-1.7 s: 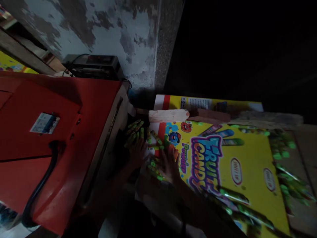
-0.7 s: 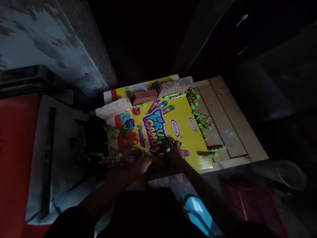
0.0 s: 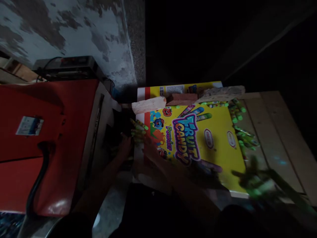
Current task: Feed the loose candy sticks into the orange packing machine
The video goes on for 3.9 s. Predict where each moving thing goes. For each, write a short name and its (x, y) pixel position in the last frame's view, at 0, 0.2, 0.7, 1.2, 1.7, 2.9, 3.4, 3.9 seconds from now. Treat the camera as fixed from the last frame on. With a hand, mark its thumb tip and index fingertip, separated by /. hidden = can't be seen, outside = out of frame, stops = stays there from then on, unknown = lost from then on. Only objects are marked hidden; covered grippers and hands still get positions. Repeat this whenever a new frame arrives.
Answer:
bunch of green candy sticks: (138, 140) (130, 137) (183, 136) (183, 136) hidden hidden hidden hidden
left hand: (131, 145)/(132, 138) (144, 146)/(146, 138) (164, 159)/(164, 156) (164, 138)/(163, 130) (133, 136)/(134, 129) (135, 137)/(136, 132) unknown
right hand: (145, 147)/(144, 136) (170, 151)/(171, 143) (198, 160)/(198, 158) (210, 144)/(219, 139) (158, 137)/(160, 129) (162, 124)/(164, 119) (178, 115)/(183, 110) (206, 113)/(204, 110)

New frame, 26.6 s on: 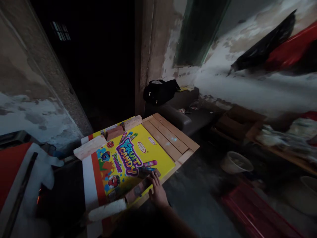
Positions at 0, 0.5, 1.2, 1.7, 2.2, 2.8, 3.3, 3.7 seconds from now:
green candy stick: hidden hidden hidden (119, 182) (75, 193) hidden hidden hidden
left hand: (165, 173)/(161, 164) (111, 185)/(109, 174) (123, 213)/(119, 200) (124, 190)/(123, 188) (89, 184)/(87, 188) (104, 203)/(105, 200) (110, 204)/(110, 205) (110, 204)/(109, 205)

